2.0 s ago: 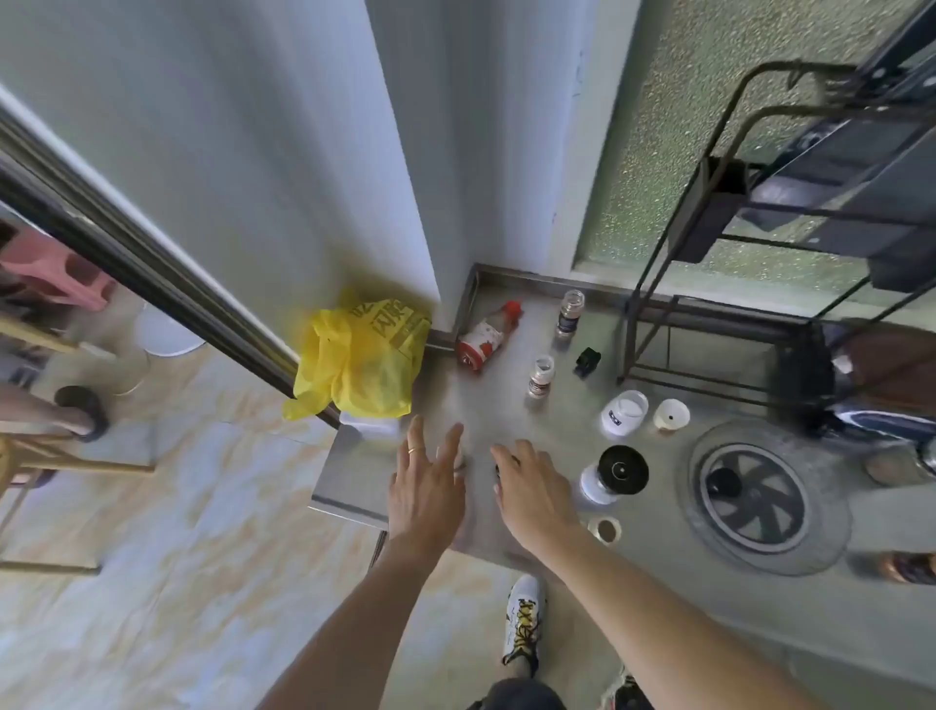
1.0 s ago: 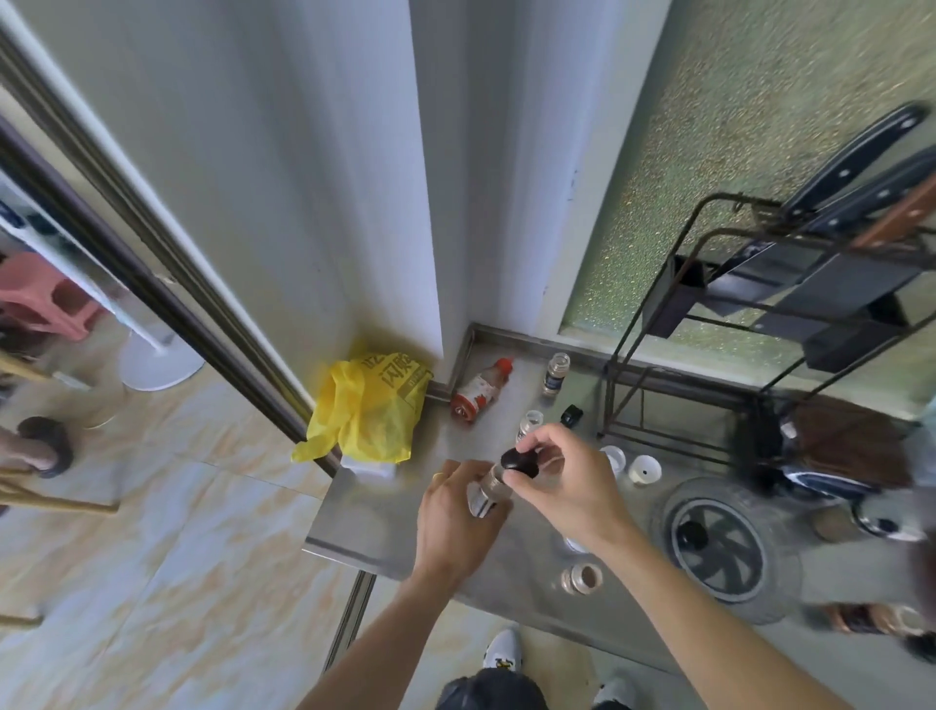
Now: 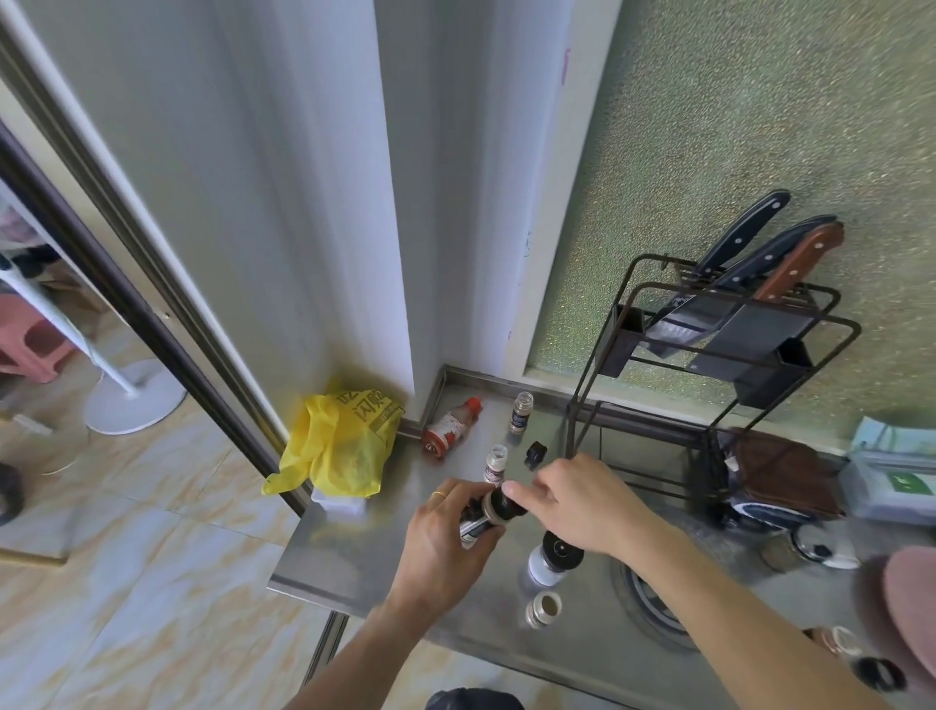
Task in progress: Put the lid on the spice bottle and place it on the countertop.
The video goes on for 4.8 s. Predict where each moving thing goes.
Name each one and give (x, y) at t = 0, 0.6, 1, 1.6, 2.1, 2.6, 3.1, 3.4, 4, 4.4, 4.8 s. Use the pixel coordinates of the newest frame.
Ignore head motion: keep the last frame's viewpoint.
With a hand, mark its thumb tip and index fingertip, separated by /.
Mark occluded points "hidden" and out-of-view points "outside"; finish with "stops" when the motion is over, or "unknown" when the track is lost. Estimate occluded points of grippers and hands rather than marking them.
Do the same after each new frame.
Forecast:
small glass spice bottle: (480, 518) (472, 525) (471, 527) (454, 523) hidden hidden hidden hidden (431, 537) stops
black spice bottle lid: (507, 502) (501, 503) (498, 502) (458, 503) (433, 522) stops
small glass spice bottle: (496, 464) (496, 464) (496, 464) (496, 464) (496, 464) (503, 465) (497, 457) (509, 465) (536, 529) (537, 548) (538, 562)
black spice bottle lid: (535, 454) (535, 454) (535, 454) (535, 454) (535, 454) (535, 454) (526, 454) (551, 461) (572, 512) (576, 530) (574, 547)
left hand: (502, 534)/(495, 494) (498, 536)/(491, 500) (495, 532)/(488, 499) (461, 522)/(454, 499) (465, 525)/(448, 485) (505, 468)/(511, 434) (503, 456)/(500, 442) (521, 475)/(511, 443) (558, 538)/(562, 505) (569, 559)/(571, 523) (572, 575)/(570, 540)
right hand: (502, 486)/(543, 506) (501, 517)/(522, 491) (480, 508)/(497, 490) (479, 514)/(482, 470) (506, 500)/(510, 474) (534, 452)/(526, 436) (532, 451)/(526, 431) (543, 472)/(546, 430) (581, 532)/(555, 483) (566, 547)/(563, 497) (566, 558)/(583, 537)

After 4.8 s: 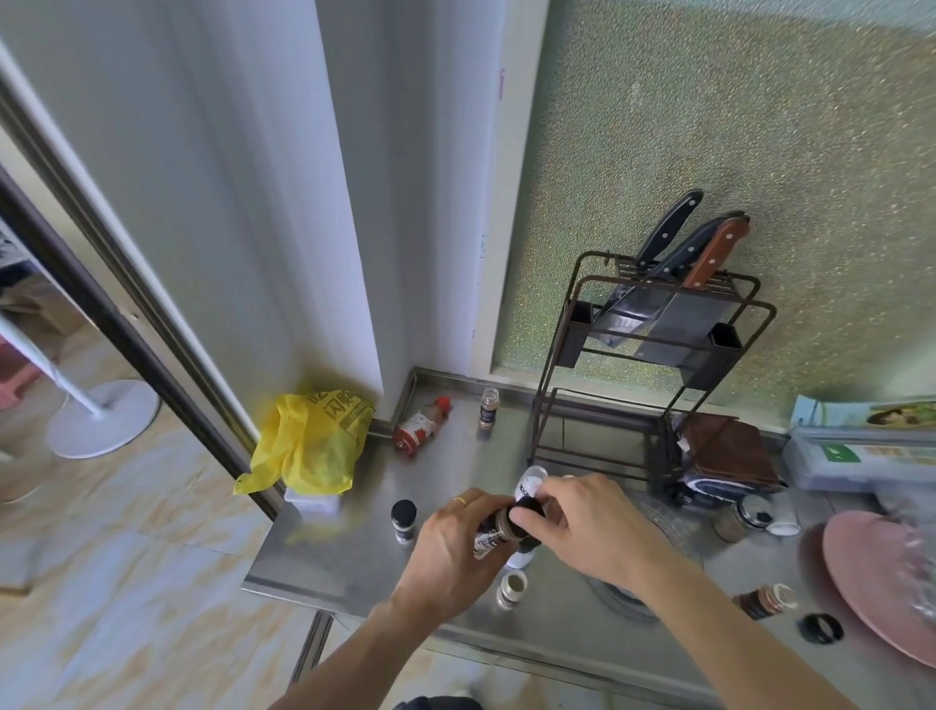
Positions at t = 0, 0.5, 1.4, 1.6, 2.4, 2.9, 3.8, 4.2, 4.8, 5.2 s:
small glass spice bottle: (494, 531) (493, 538) (465, 558) (455, 567) stops
black spice bottle lid: (526, 514) (526, 523) (475, 539) (462, 549) (460, 556) stops
small glass spice bottle: (510, 590) (510, 590) (510, 590) (510, 590) (510, 586) (510, 584) (650, 583) (687, 608) stops
black spice bottle lid: (610, 541) (610, 541) (610, 541) (610, 541) (610, 541) (606, 546) (727, 572) (762, 606) (775, 615) (774, 612)
left hand: (522, 537)/(521, 506) (520, 547)/(519, 516) (473, 559)/(466, 533) (463, 560)/(456, 541) (533, 629)/(536, 582) (515, 612)/(524, 570) (693, 594)/(700, 558) (748, 628)/(758, 596) (760, 636)/(764, 600) (757, 636)/(768, 597)
right hand: (514, 518)/(532, 502) (515, 535)/(534, 523) (515, 543)/(510, 504) (543, 568)/(536, 537) (619, 570)/(621, 534) (618, 553)/(607, 531) (738, 596)/(729, 550) (777, 628)/(752, 579) (772, 619)/(775, 599) (778, 627)/(774, 585)

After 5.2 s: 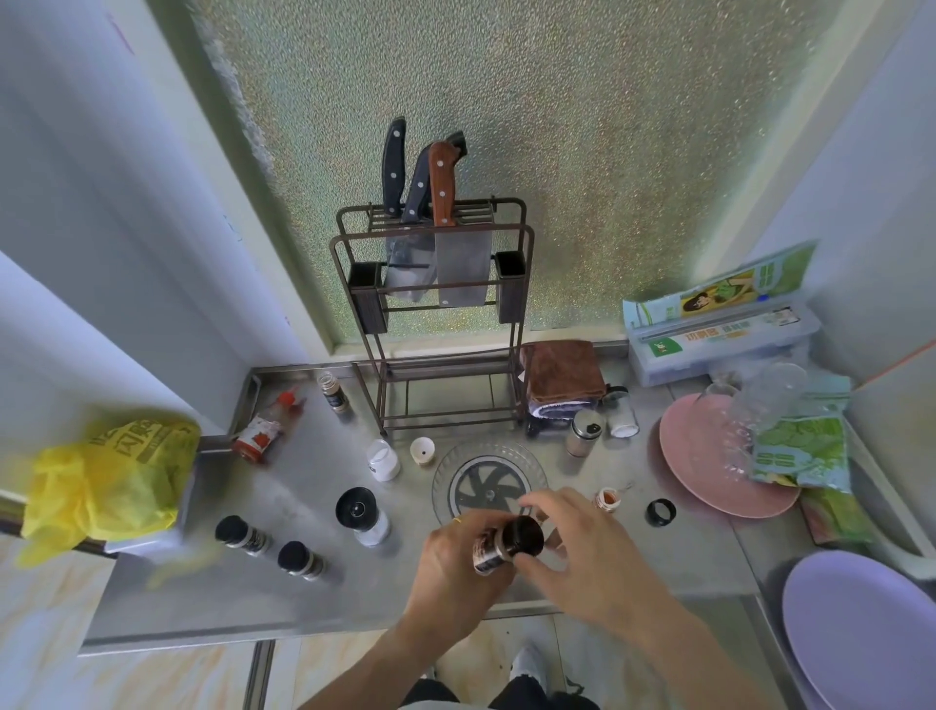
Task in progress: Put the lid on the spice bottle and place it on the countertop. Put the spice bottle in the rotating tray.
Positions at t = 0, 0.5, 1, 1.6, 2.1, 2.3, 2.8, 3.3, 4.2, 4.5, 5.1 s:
small glass spice bottle: (493, 547) (485, 549) (463, 548) (401, 555) (413, 556) stops
black spice bottle lid: (522, 537) (514, 536) (486, 533) (400, 535) (406, 544) stops
clear salt bottle: (383, 460) (383, 460) (383, 460) (383, 460) (383, 460) (383, 460) (386, 462) (347, 431) (314, 456) (311, 456) (318, 450)
beige bottle lid: (423, 451) (423, 451) (423, 451) (423, 451) (423, 451) (423, 451) (413, 435) (400, 414) (317, 425) stops
left hand: (517, 563)/(519, 524) (512, 560)/(510, 521) (484, 561)/(484, 520) (391, 561)/(400, 528) (376, 567)/(388, 516) (357, 492)/(356, 473) (377, 474)/(388, 438) (346, 440)/(339, 407) (296, 487)/(286, 433) (283, 488)/(287, 434) (287, 485)/(287, 431)
right hand: (513, 555)/(516, 513) (501, 543)/(514, 508) (481, 556)/(490, 516) (386, 548)/(397, 522) (401, 548)/(402, 511) (413, 494)/(413, 462) (419, 454)/(407, 433) (368, 412)/(380, 403) (310, 448)/(276, 404) (318, 447)/(258, 412) (274, 435)/(311, 408)

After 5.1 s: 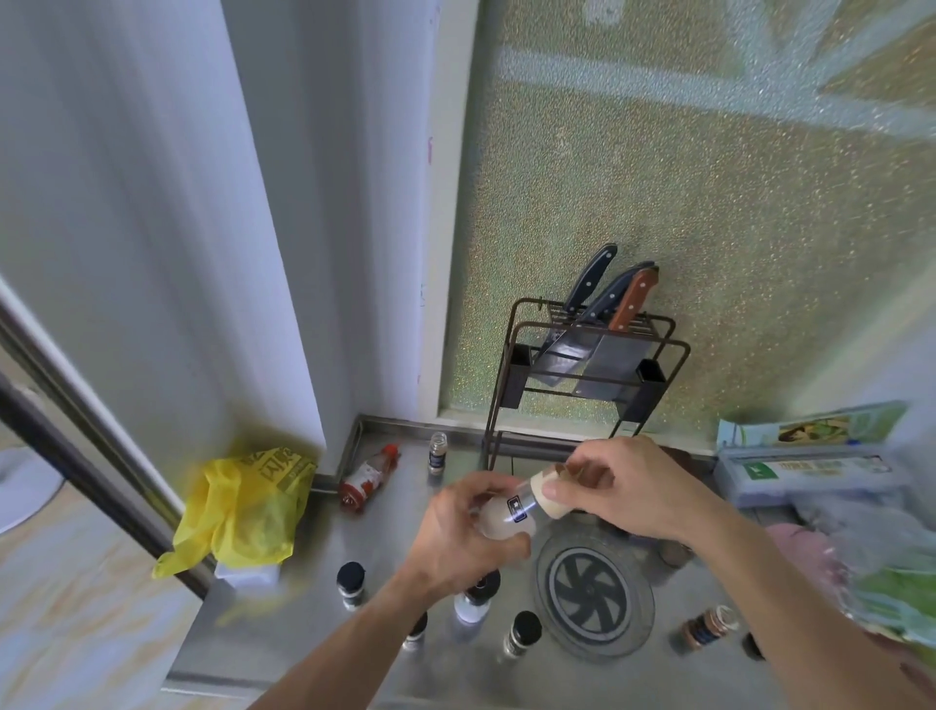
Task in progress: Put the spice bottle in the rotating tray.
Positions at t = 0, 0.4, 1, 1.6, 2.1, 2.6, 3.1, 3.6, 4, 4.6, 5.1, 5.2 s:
clear salt bottle: (509, 512) (506, 507) (499, 506) (487, 512) (489, 527) (500, 561) stops
beige bottle lid: (551, 492) (550, 485) (540, 482) (521, 483) (510, 515) (511, 542) stops
dark-label spice bottle: (437, 454) (437, 454) (437, 454) (437, 454) (437, 454) (437, 454) (442, 452) (490, 478) (631, 536) (617, 553) (610, 567) (611, 566)
black spice bottle lid: hidden hidden hidden hidden hidden hidden hidden hidden hidden (654, 515) (631, 514) (638, 515)
left hand: (524, 543)/(522, 491) (520, 538)/(519, 486) (512, 533)/(511, 483) (509, 527)/(503, 485) (503, 533)/(504, 498) (461, 495)/(457, 483) (448, 454)/(451, 440) (518, 482)/(512, 457) (664, 544)/(660, 520) (649, 557)/(645, 535) (635, 565)/(632, 545) (634, 567)/(635, 546)
right hand: (547, 494)/(559, 475) (554, 509)/(543, 464) (546, 508)/(529, 451) (506, 496)/(516, 468) (499, 518)/(510, 496) (503, 549)/(513, 515) (498, 537)/(511, 510) (540, 519)/(559, 490) (710, 584)/(732, 545) (663, 536)/(650, 519) (642, 529)/(630, 519) (646, 537)/(633, 517)

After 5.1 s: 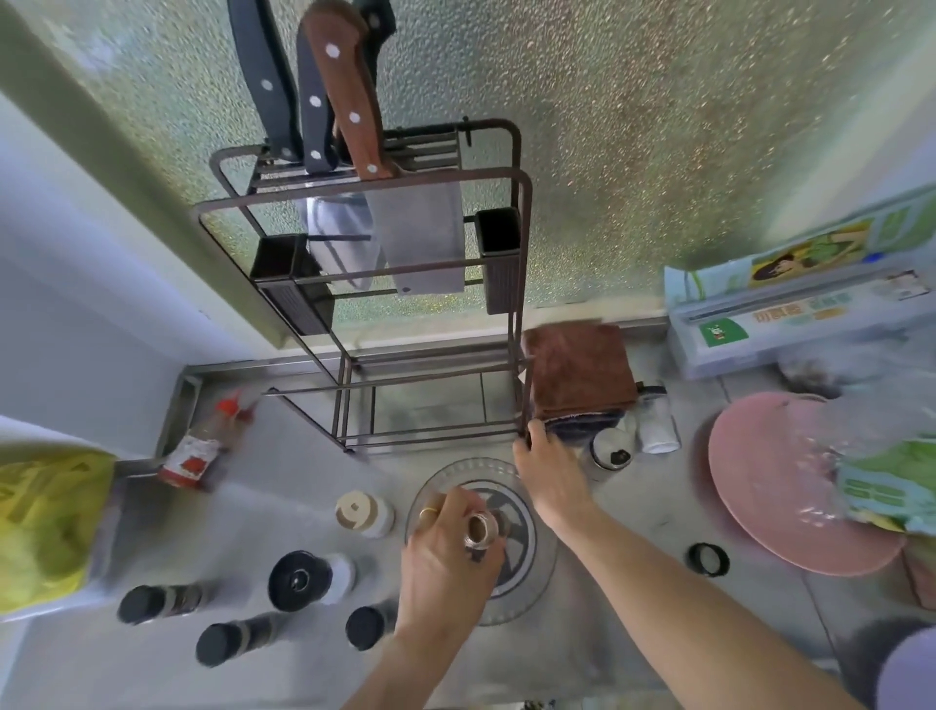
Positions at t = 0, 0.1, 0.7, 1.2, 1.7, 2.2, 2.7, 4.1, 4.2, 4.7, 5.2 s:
dark-label spice bottle: (478, 530) (476, 532) (464, 561) (445, 614) (447, 627) (452, 643) (469, 642) (586, 506) stops
black spice bottle lid: (526, 438) (530, 442) (489, 551) (474, 626) (466, 653) (470, 679) (495, 672) (590, 493) stops
red chili spice bottle: (627, 567) (627, 567) (627, 567) (627, 567) (627, 567) (627, 567) (627, 567) (627, 567) (627, 567) (647, 571) (677, 577)
black spice bottle lid: (708, 559) (708, 559) (708, 559) (708, 559) (708, 559) (708, 559) (708, 559) (708, 559) (705, 561) (690, 567) (756, 572)
left hand: (494, 539)/(484, 517) (488, 546)/(483, 521) (486, 606)/(463, 542) (454, 674)/(452, 595) (448, 696)/(446, 617) outside/(455, 635) outside/(478, 638) (572, 527)/(591, 477) (586, 533)/(613, 494) (635, 570)/(652, 561) (724, 637)/(704, 574)
right hand: (540, 456)/(527, 443) (542, 469)/(524, 445) (491, 589)/(487, 525) (443, 647)/(489, 599) (439, 661)/(486, 646) (441, 701)/(486, 666) outside/(495, 658) (642, 497)/(650, 492) (708, 523)/(706, 518) (715, 595)/(703, 565) (763, 622)/(795, 585)

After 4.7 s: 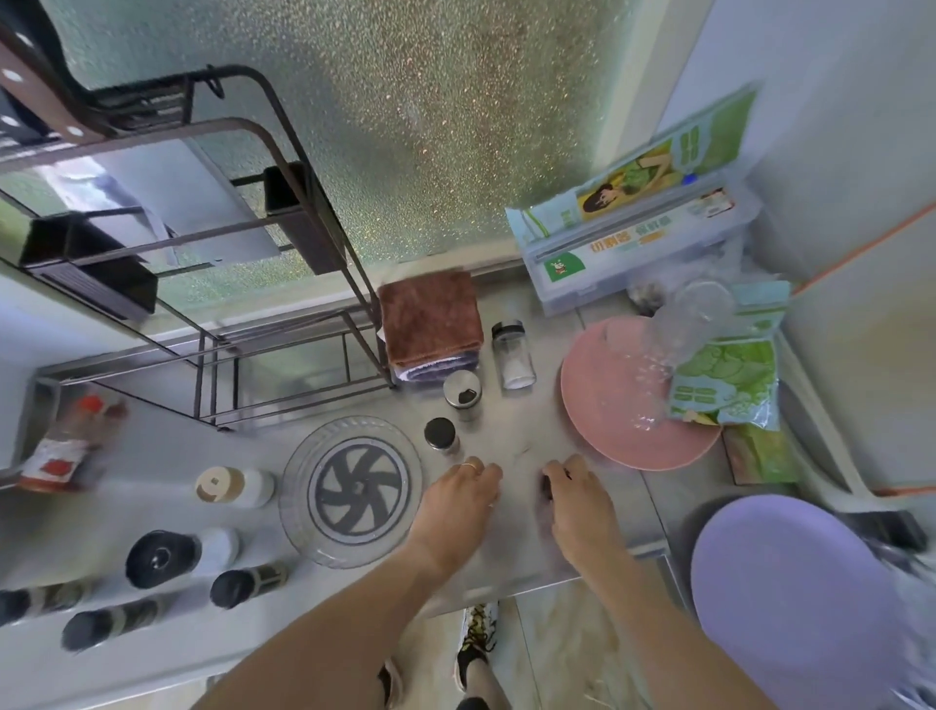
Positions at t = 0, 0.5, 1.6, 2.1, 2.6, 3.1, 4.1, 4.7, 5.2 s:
red chili spice bottle: (478, 488) (463, 485) (358, 602) (363, 615) (385, 627) (432, 580) (473, 515) (470, 497) hidden
black spice bottle lid: (548, 485) (504, 471) (403, 581) (412, 601) (436, 617) (464, 568) (475, 503) (476, 501) hidden
steel-topped glass spice shaker: (464, 394) (464, 394) (464, 394) (464, 394) (464, 394) (464, 394) (464, 394) (469, 387) (322, 436)
left hand: (477, 495)/(493, 484) (472, 534)/(458, 485) (347, 689)/(315, 614) (361, 693)/(325, 629) (395, 700)/(360, 632) (448, 617)/(425, 573) (442, 525)/(446, 484) (436, 387)/(450, 391) (283, 428)/(291, 418)
right hand: (561, 504)/(552, 481) (478, 515)/(497, 480) (324, 695)/(334, 621) (340, 703)/(401, 648) (383, 690)/(436, 649) (432, 627)/(457, 586) (461, 521)/(478, 463) (477, 381)/(475, 378) (318, 420)/(324, 410)

